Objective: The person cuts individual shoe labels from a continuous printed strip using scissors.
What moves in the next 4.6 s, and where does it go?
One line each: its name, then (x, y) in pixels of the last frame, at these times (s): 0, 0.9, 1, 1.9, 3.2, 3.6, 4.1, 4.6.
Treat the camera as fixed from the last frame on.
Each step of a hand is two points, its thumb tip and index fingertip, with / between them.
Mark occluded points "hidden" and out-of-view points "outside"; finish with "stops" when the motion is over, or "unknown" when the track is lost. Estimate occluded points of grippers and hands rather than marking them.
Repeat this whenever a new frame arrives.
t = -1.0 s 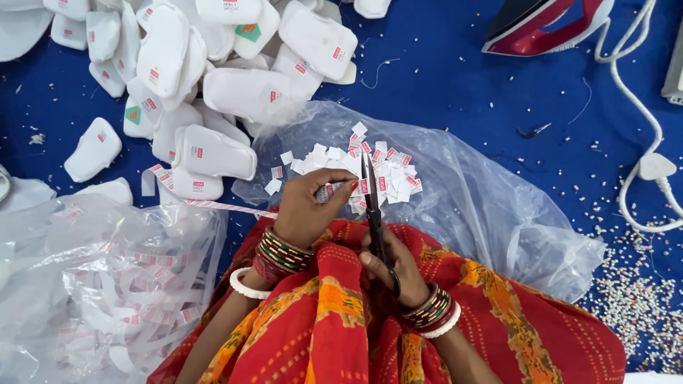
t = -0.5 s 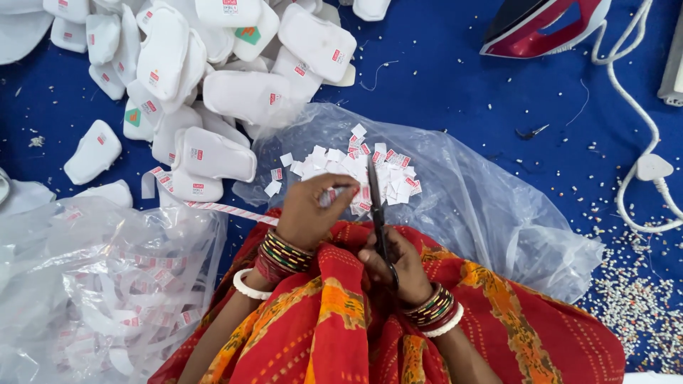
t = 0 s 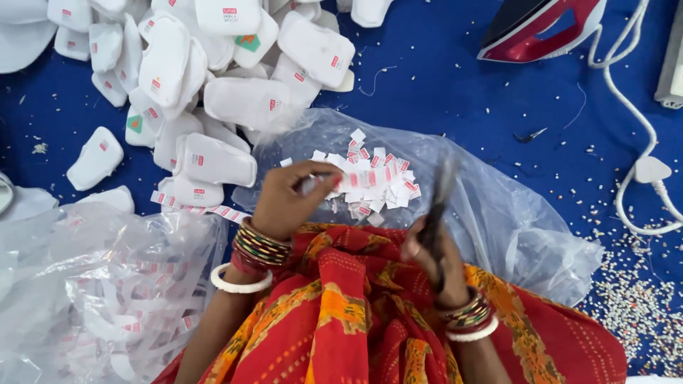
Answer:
black scissors: (434, 221) (393, 217) (393, 217) (386, 221) (378, 227) (379, 219) (425, 204) (380, 236)
white label strip with red print: (309, 186) (317, 188) (317, 188) (321, 192) (323, 193) (329, 195) (349, 227) (320, 171)
left hand: (337, 186)/(341, 178) (335, 188)/(338, 177) (335, 188)/(338, 177) (342, 192)/(345, 181) (345, 190)/(348, 180) (352, 193)/(356, 183) (369, 225)/(373, 216) (314, 174)/(316, 168)
right hand: (409, 244)/(414, 232) (376, 251)/(379, 241) (374, 252)/(380, 242) (369, 255)/(372, 244) (366, 262)/(369, 252) (363, 256)/(369, 247) (393, 233)/(402, 216) (377, 269)/(373, 258)

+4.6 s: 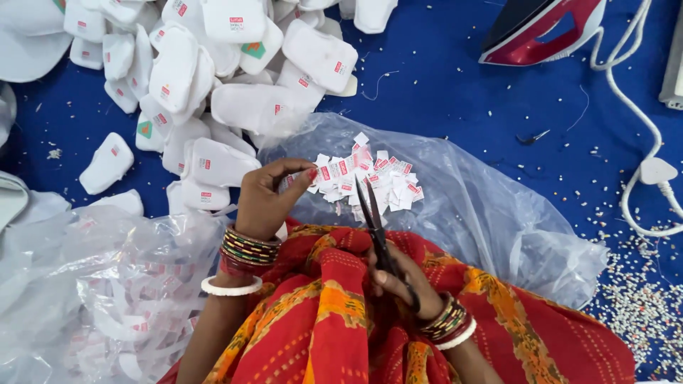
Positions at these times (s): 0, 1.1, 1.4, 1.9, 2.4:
black scissors: (380, 237) (388, 218) stops
white label strip with red print: (318, 174) (336, 188) stops
left hand: (312, 177)/(314, 171) (329, 189)/(331, 181) stops
right hand: (377, 270)/(373, 259) (379, 252)/(378, 247) stops

